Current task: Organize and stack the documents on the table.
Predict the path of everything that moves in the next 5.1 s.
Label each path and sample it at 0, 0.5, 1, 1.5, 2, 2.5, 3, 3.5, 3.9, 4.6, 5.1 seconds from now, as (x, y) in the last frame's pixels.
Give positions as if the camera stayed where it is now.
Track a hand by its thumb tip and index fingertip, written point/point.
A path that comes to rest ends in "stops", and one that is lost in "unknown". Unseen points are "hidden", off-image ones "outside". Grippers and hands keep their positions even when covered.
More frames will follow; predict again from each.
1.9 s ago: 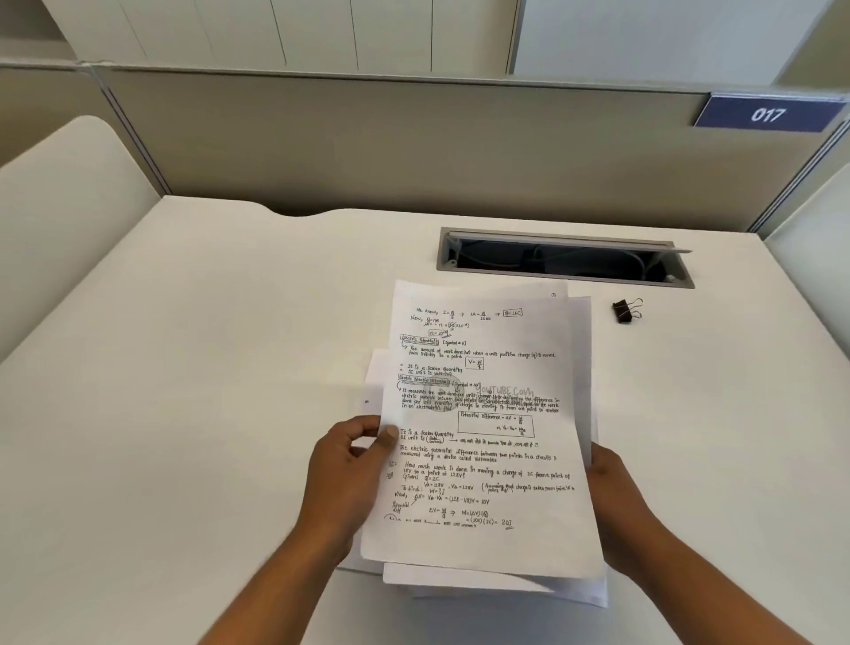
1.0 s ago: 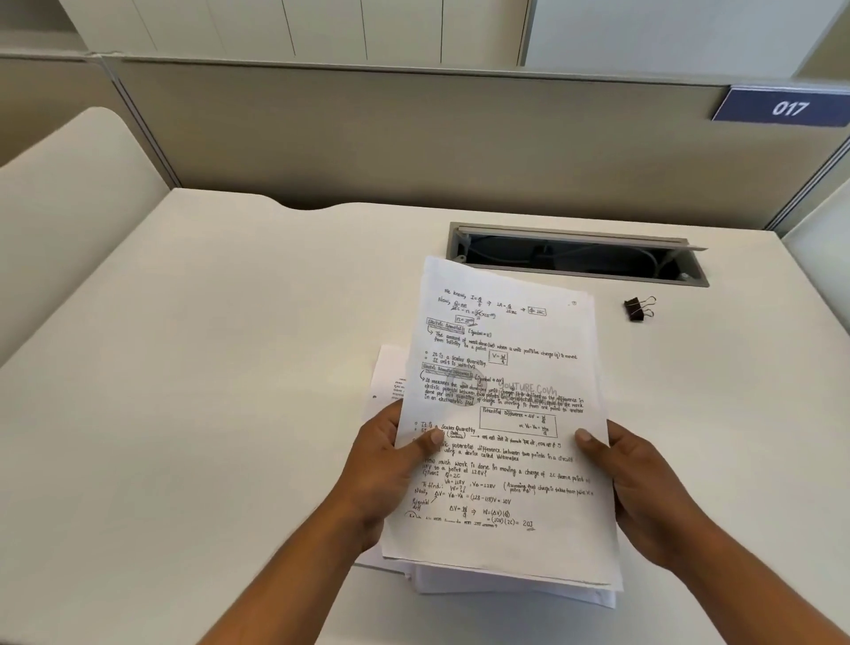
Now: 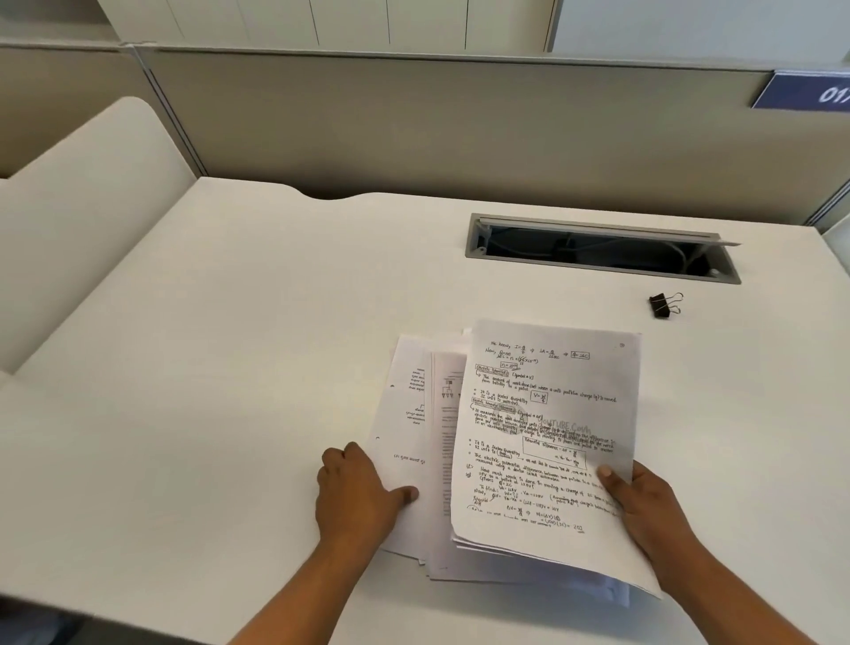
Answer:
stack of papers: (549, 446) (550, 448) (553, 446) (543, 446) (595, 403) (514, 419) (514, 424) (535, 423) (579, 432) (591, 444) (601, 450)
sheet with tree diagram: (408, 446) (412, 450) (355, 417) (297, 329) (476, 378) (514, 407) (516, 415) (539, 421) (580, 431) (591, 445) (601, 452)
left hand: (418, 487)/(363, 465) (395, 442)/(362, 467) (299, 414)/(309, 409) (209, 372)/(210, 359) (351, 391)/(363, 393) (408, 398)/(402, 392) (448, 429)/(450, 413) (467, 423)/(465, 408) (424, 475)/(366, 455) (430, 493)/(375, 473) (452, 496)/(373, 450)
right hand: (597, 469)/(587, 466) (600, 471)/(589, 464) (600, 470)/(589, 463) (595, 468)/(586, 462) (576, 436)/(563, 427) (572, 438)/(559, 426) (623, 411)/(570, 412) (599, 443)/(582, 434) (632, 458)/(614, 449) (643, 470)/(624, 459) (653, 475)/(637, 465)

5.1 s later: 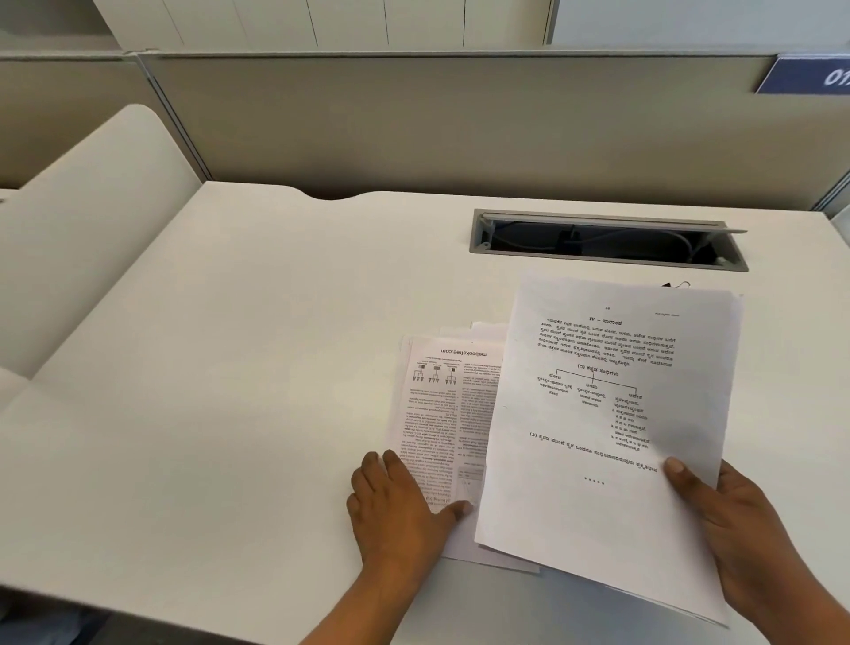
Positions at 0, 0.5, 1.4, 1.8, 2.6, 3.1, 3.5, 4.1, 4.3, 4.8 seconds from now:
stack of papers: (611, 439) (619, 443) (593, 440) (556, 434) (552, 437) (553, 437) (552, 438) (551, 438) (557, 439) (600, 438)
sheet with tree diagram: (611, 439) (619, 443) (593, 440) (556, 434) (552, 437) (553, 437) (552, 438) (551, 438) (557, 439) (597, 425)
two-column textbook pages: (452, 442) (455, 421) (457, 418) (453, 415) (453, 407) (436, 425) (431, 439) (436, 434) (400, 391) (466, 371)
left hand: (463, 488)/(384, 445) (435, 466)/(368, 436) (419, 444)/(427, 446) (434, 448)/(448, 453) (452, 449)/(445, 438) (414, 446)/(395, 442) (409, 434)/(413, 454) (420, 450)/(427, 453) (335, 403)/(344, 407) (366, 377)/(382, 373)
right hand: (664, 461)/(647, 453) (673, 467)/(658, 458) (643, 469)/(630, 459) (600, 459)/(592, 443) (598, 460)/(590, 445) (599, 462)/(591, 447) (597, 462)/(588, 448) (597, 465)/(589, 451) (600, 464)/(590, 452) (578, 447)/(570, 442)

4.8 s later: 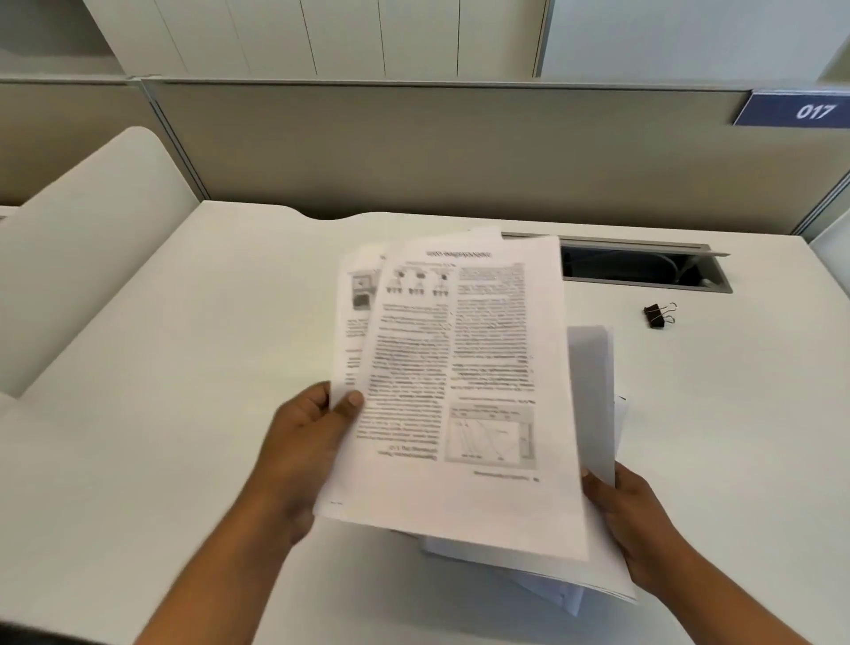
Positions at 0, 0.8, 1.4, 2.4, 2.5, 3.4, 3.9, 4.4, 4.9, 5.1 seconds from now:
stack of papers: (591, 459) (523, 420) (549, 389) (596, 430) (600, 430) (644, 438) (605, 460) (542, 448) stops
two-column textbook pages: (458, 392) (513, 411) (545, 389) (593, 430) (598, 430) (638, 438) (605, 460) hidden hidden hidden
sheet of dense paragraphs: (395, 417) (395, 417) (395, 417) (395, 417) (451, 429) (403, 397) (449, 364) (606, 491) (549, 468) (555, 468)
left hand: (359, 398)/(375, 394) (455, 421)/(460, 390) (504, 381)/(493, 345) (414, 462)/(354, 442) (417, 483)/(351, 467) (302, 433)/(311, 423) (324, 422)/(329, 417) (424, 471)/(435, 476) (450, 439)/(452, 428) (473, 455)/(475, 439)
right hand: (570, 468)/(562, 462) (596, 405)/(564, 408) (587, 401)/(598, 358) (631, 466)/(617, 463) (634, 459)/(622, 461) (680, 479)/(668, 470) (632, 485)/(620, 484) (597, 494)/(582, 489) (582, 505)/(576, 496) (583, 491)/(578, 493)

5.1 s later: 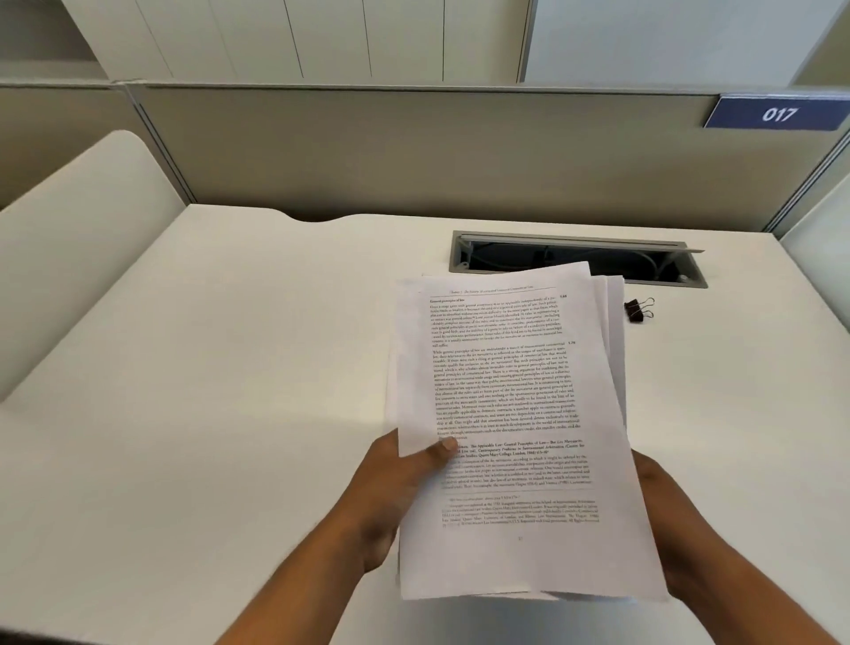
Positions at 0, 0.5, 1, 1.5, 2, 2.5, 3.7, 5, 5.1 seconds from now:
stack of papers: (521, 436) (522, 429) (523, 422) (522, 434) (584, 441) (583, 446) (653, 439) (531, 441) (533, 434)
sheet of dense paragraphs: (515, 428) (516, 423) (519, 416) (517, 428) (582, 438) (581, 444) (653, 437) hidden hidden
mostly blank sheet with text box: (400, 385) (400, 385) (400, 385) (400, 385) (400, 385) (437, 421) (395, 346) (527, 436) (532, 430)
left hand: (457, 443)/(459, 429) (447, 412)/(464, 420) (413, 387)/(462, 412) (450, 409)/(460, 420) (423, 467)/(379, 457) (437, 504)/(383, 469) (331, 403)/(338, 398) (442, 424)/(460, 431) (444, 426)/(465, 428)
right hand: (562, 474)/(556, 476) (620, 410)/(573, 433) (578, 428)/(558, 429) (577, 444)/(559, 441) (638, 469)/(613, 458) (640, 480)/(611, 463) (711, 470)/(681, 469) (599, 444)/(582, 446) (622, 428)/(589, 437)

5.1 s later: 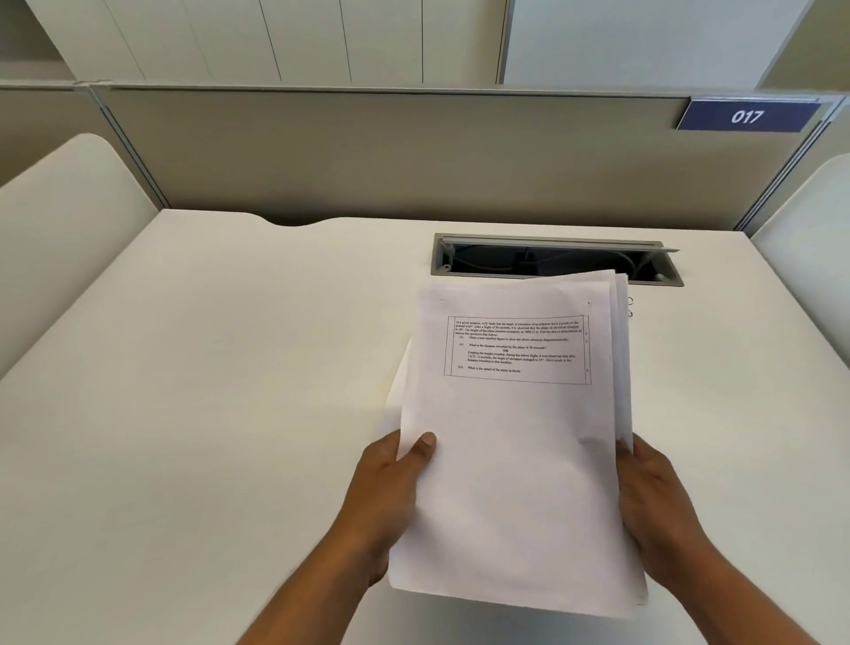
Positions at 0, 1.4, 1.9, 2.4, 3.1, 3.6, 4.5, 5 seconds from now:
stack of papers: (515, 439) (427, 423) (425, 422) (403, 416) (459, 430) (481, 421) (447, 405) (403, 417)
mostly blank sheet with text box: (511, 439) (424, 416) (422, 414) (399, 406) hidden hidden hidden hidden
sheet with short verse lines: (470, 466) (470, 466) (559, 442) (639, 362) (466, 412) (484, 410) (450, 400) (405, 411)
left hand: (425, 435)/(447, 436) (373, 435)/(379, 430) (372, 437)/(376, 430) (356, 429)/(358, 425) (422, 448)/(422, 446) (388, 405)/(434, 420) (394, 430)/(393, 422) (360, 438)/(359, 428)
right hand: (603, 430)/(570, 440) (565, 486)/(621, 462) (597, 474)/(596, 475) (688, 421)/(678, 432) (545, 442)/(546, 440) (553, 441)/(541, 418) (545, 434)/(532, 423) (596, 499)/(651, 493)

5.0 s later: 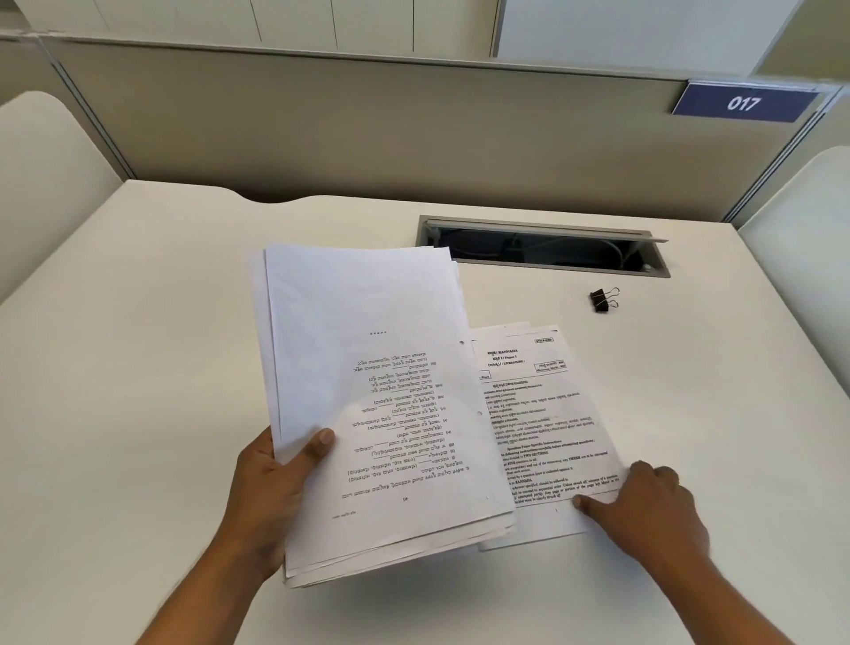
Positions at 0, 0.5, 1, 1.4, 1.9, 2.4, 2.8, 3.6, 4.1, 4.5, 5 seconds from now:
stack of papers: (379, 410) (377, 413) (357, 417) (349, 424) (436, 439) (448, 429) (458, 429) (439, 421) (362, 427) (335, 443) (334, 443)
sheet with short verse lines: (381, 403) (379, 409) (360, 409) (352, 416) hidden hidden hidden hidden hidden hidden hidden
Kannada exam cover sheet: (542, 432) (542, 433) (553, 421) (585, 364) (450, 406) (456, 421) (464, 426) (444, 418) (367, 426) (340, 443) (340, 442)
left hand: (332, 433)/(331, 421) (330, 439)/(330, 427) (311, 440)/(309, 426) (302, 445)/(302, 433) (387, 445)/(390, 442) (351, 421)/(388, 418) (345, 425)/(398, 427) (376, 445)/(386, 433) (310, 452)/(320, 440) (288, 473)/(296, 456) (288, 470)/(293, 455)
right hand: (574, 493)/(630, 487) (578, 500)/(631, 478) (639, 474)/(634, 475) (657, 457)/(641, 458) (536, 483)/(532, 484) (550, 440)/(544, 442) (535, 442)/(520, 431) (520, 451)/(510, 437) (552, 488)/(617, 483) (556, 495)/(612, 479) (563, 488)/(598, 477)

